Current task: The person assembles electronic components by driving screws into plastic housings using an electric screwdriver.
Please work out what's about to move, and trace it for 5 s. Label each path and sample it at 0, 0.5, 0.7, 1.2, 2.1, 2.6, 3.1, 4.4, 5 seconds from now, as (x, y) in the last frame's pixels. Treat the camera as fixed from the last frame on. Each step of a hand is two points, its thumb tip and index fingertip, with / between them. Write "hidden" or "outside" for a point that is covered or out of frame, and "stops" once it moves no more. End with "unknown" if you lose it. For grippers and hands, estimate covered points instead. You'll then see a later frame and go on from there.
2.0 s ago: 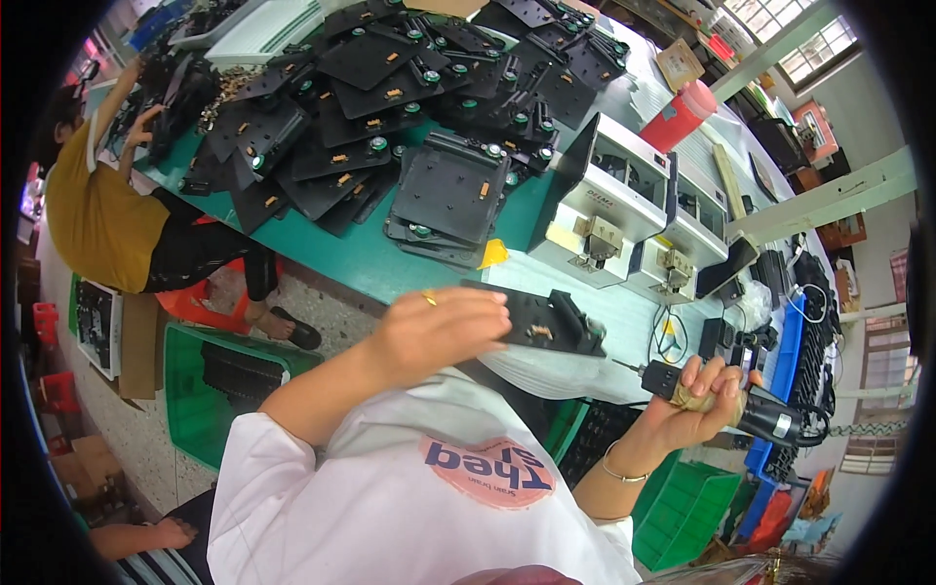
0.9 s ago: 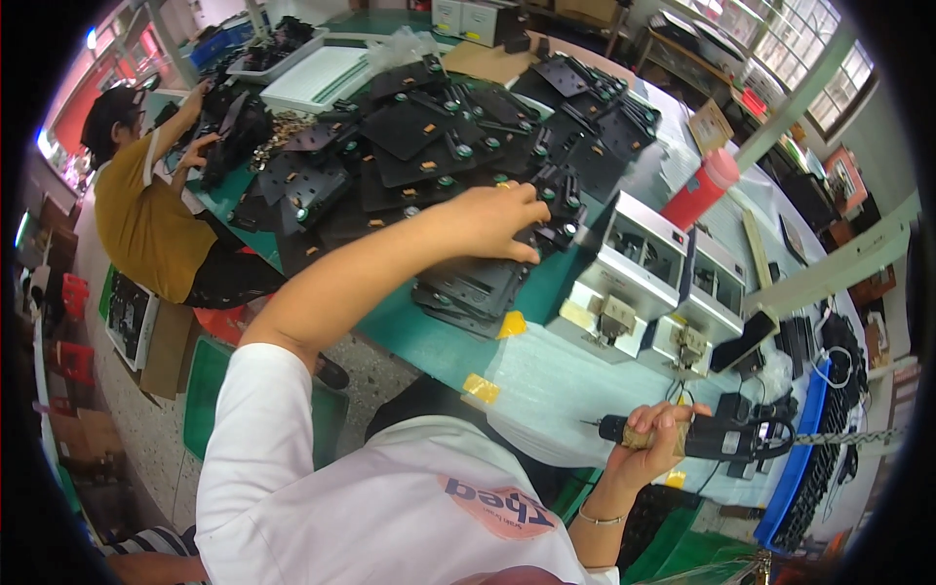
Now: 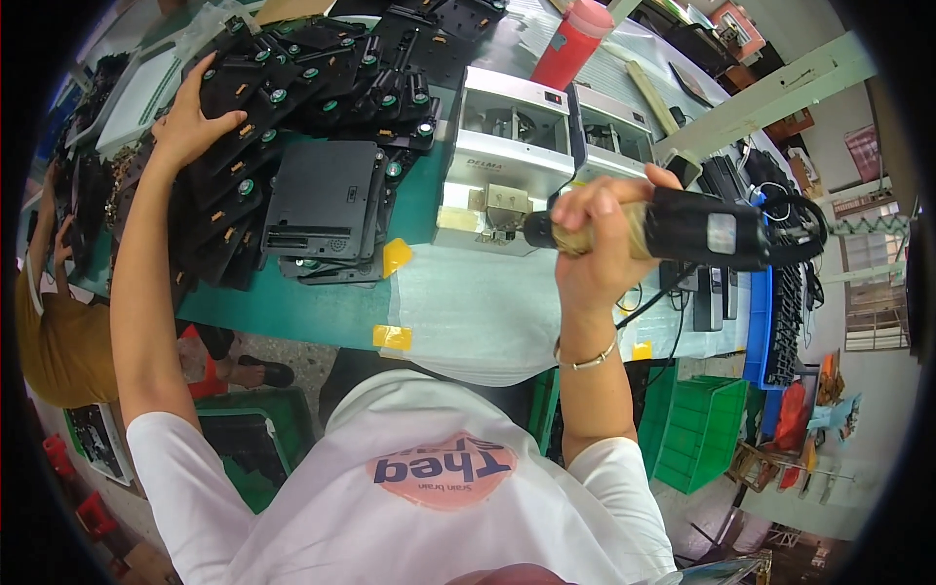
black electric screwdriver: (651, 230) (631, 218) (635, 222) (616, 200) (614, 296) (605, 298) (591, 317) (619, 216) (635, 278)
black plastic housing: (234, 85) (219, 132) (331, 253) (462, 320) (452, 306) stops
left hand: (234, 118)/(214, 58) (232, 180)/(171, 86) (327, 352)/(264, 204) (455, 372)/(476, 299) (480, 371)/(502, 340) (482, 369)/(505, 340) (484, 356)/(503, 337) (502, 342)/(501, 342) (492, 347)/(497, 331)
right hand: (601, 195)/(652, 160) (565, 187)/(613, 154) (571, 190)/(620, 156) (523, 194)/(569, 143) (571, 284)/(612, 244) (560, 287)/(603, 243) (520, 298)/(580, 278) (564, 185)/(631, 147) (585, 256)/(638, 206)

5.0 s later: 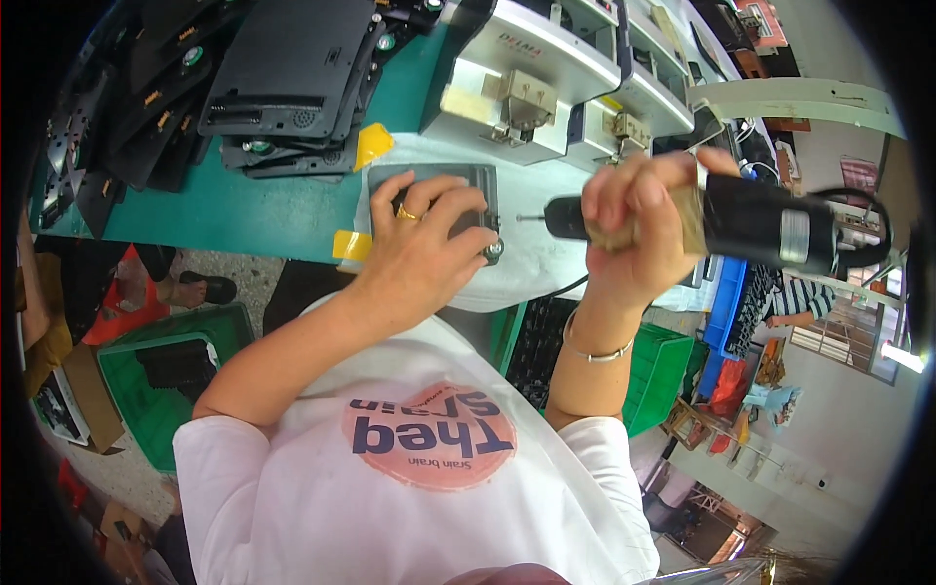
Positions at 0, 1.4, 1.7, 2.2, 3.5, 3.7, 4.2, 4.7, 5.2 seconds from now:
black electric screwdriver: (695, 219) (628, 295) (635, 287) (745, 228) (640, 260) (615, 262) (597, 262) (574, 244) (568, 278)
left hand: (476, 267)/(486, 248) (474, 268)/(485, 261) (471, 264)/(484, 256) (468, 268)/(480, 260) (422, 280)/(437, 269) (420, 279)/(434, 271) (423, 279)/(436, 267) (433, 272)/(430, 264) (436, 272)/(433, 261)
right hand: (647, 179)/(708, 143) (571, 256)/(651, 245) (578, 247)/(659, 224) (732, 172)/(776, 193) (578, 244)/(645, 189) (530, 245)/(599, 199) (498, 243)/(572, 193) (456, 229)/(535, 156) (465, 243)/(523, 208)

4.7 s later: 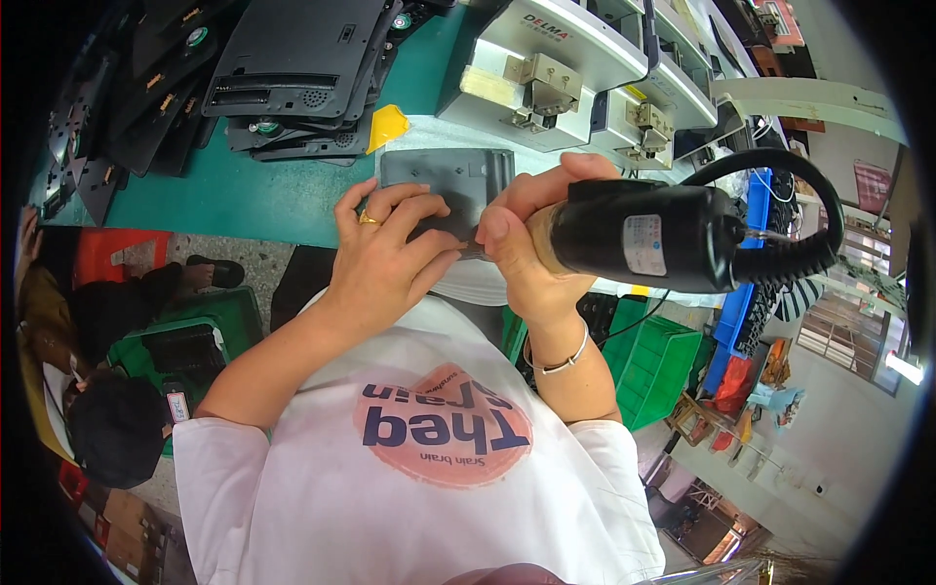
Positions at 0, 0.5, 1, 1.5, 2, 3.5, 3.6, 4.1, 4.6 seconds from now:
black electric screwdriver: (600, 237) (591, 272) (764, 243) (756, 209) (763, 207) (778, 215) (771, 213) (758, 201) (762, 209)
left hand: (448, 258)/(445, 250) (450, 258)/(448, 247) (445, 259)/(449, 249) (440, 257)/(446, 248) (443, 259)/(447, 249) (446, 266)/(454, 225) stops
right hand: (476, 216)/(562, 142) (484, 230)/(548, 196) (753, 190)/(790, 209) (744, 158)/(778, 171) (746, 154)/(781, 162) (762, 161)/(803, 172) (756, 159)/(793, 168) (734, 147)/(775, 154) (741, 153)/(780, 159)

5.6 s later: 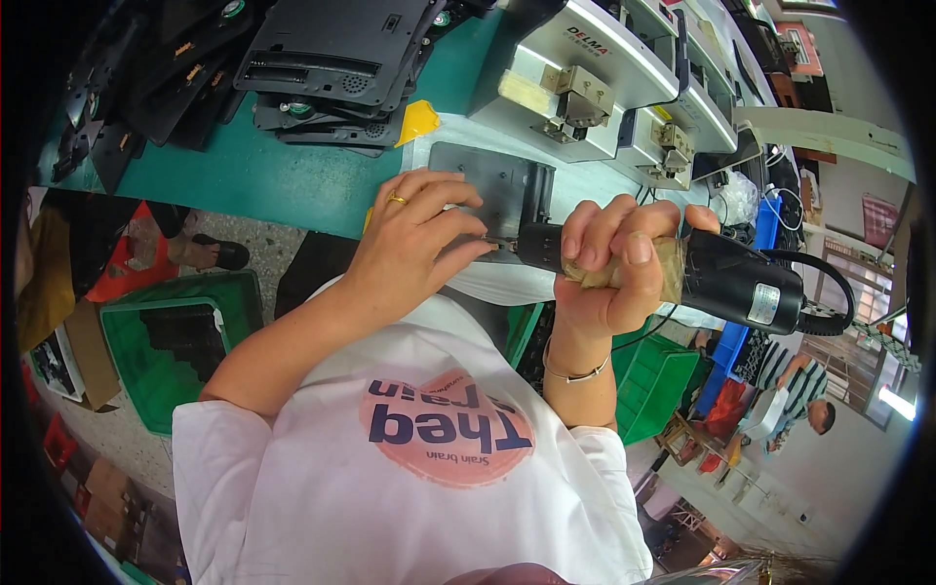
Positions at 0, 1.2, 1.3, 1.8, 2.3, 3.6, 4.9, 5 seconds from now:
black electric screwdriver: (665, 269) (638, 271) (636, 269) (622, 287) (606, 271) (706, 330) (726, 485) (737, 491)
black plastic housing: (487, 200) (489, 198) (488, 197) (489, 196) (489, 196) (473, 200) (455, 137) (444, 117)
left hand: (475, 253)/(473, 232) (456, 246)/(456, 234) (456, 246)/(456, 234) unknown
right hand: (643, 245)/(706, 200) (580, 236)/(656, 201) (575, 237)/(654, 199) (566, 258)/(646, 222) (513, 243)/(609, 192) (714, 303)/(743, 295) (722, 525)/(777, 503) (745, 527)/(791, 520)

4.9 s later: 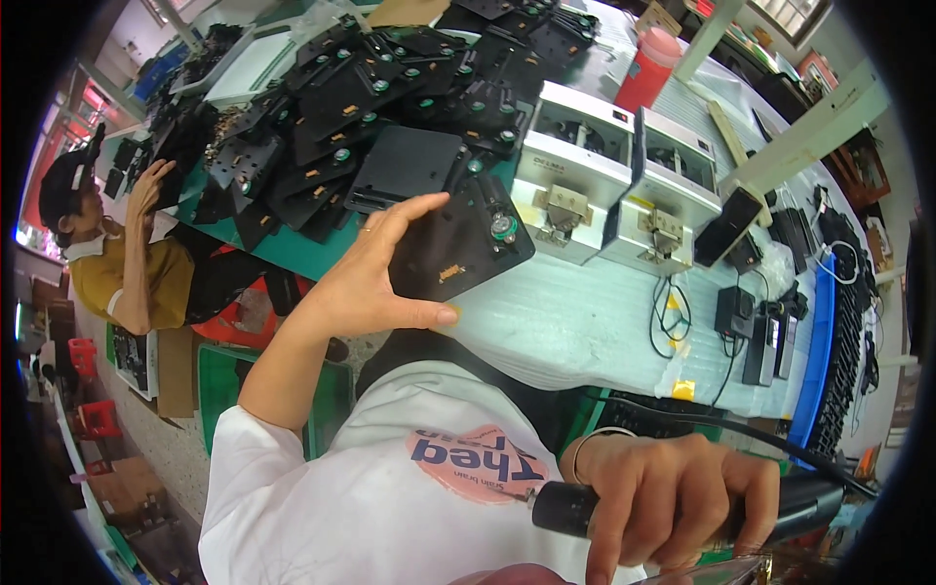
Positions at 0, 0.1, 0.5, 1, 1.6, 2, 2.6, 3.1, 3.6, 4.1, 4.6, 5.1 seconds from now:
black electric screwdriver: (687, 512) (690, 511) (683, 514) (667, 516) (658, 497) (684, 437) (669, 390) (686, 387) (697, 289) (663, 234) (647, 227) (647, 175)
black plastic housing: (456, 240) (446, 228) (417, 224) (395, 250) (371, 245) (399, 150) (409, 168) (406, 184) stops
black plastic housing: (339, 99) (339, 99) (339, 99) (339, 99) (339, 99) (339, 99) (339, 99) (339, 99) (343, 100) (458, 302) (501, 303) (504, 302)
left hand: (449, 324)/(448, 205) (439, 316)/(430, 189) (418, 237)/(388, 218) (432, 240)/(335, 238) (427, 243)/(302, 207) (400, 201)/(361, 99) (439, 199)/(383, 124) (348, 146)/(331, 75) (325, 134)/(311, 67) (411, 373)/(428, 258) (479, 353)/(501, 274) (482, 356)/(501, 292)
right hand: (694, 572)/(765, 533) (719, 569)/(780, 549) (720, 579)/(784, 559) (714, 567)/(763, 571) (713, 551)/(760, 552) (670, 482)/(731, 423) (633, 412)/(684, 359) (675, 396)/(717, 349) (680, 252)/(748, 227) (630, 193)/(689, 171) (596, 199)/(657, 156) (584, 160)/(619, 115)

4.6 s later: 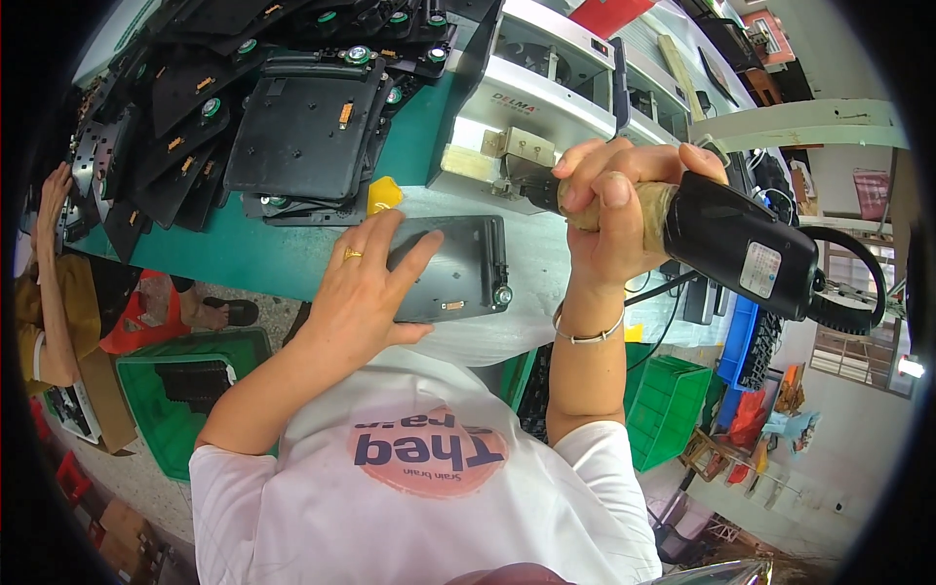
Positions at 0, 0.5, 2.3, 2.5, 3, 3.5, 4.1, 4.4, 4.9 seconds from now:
black electric screwdriver: (673, 227) (667, 150) (634, 290) (634, 289) (634, 291) (634, 296) (635, 288) (634, 296) (632, 305)
left hand: (418, 326)/(438, 237) (423, 331)/(440, 259) (492, 315)/(487, 319) (491, 314)/(487, 317) (488, 306)/(496, 302) (487, 308)/(494, 301) (480, 313)/(493, 300) (472, 320)/(491, 303) (488, 320)/(491, 312)
right hand: (603, 172)/(697, 139) (582, 111)/(641, 63) (583, 268)/(645, 215) (582, 266)/(646, 216) (578, 269)/(646, 218) (576, 268)/(641, 224) (582, 260)/(645, 216) (578, 271)/(645, 226) (570, 268)/(651, 224)

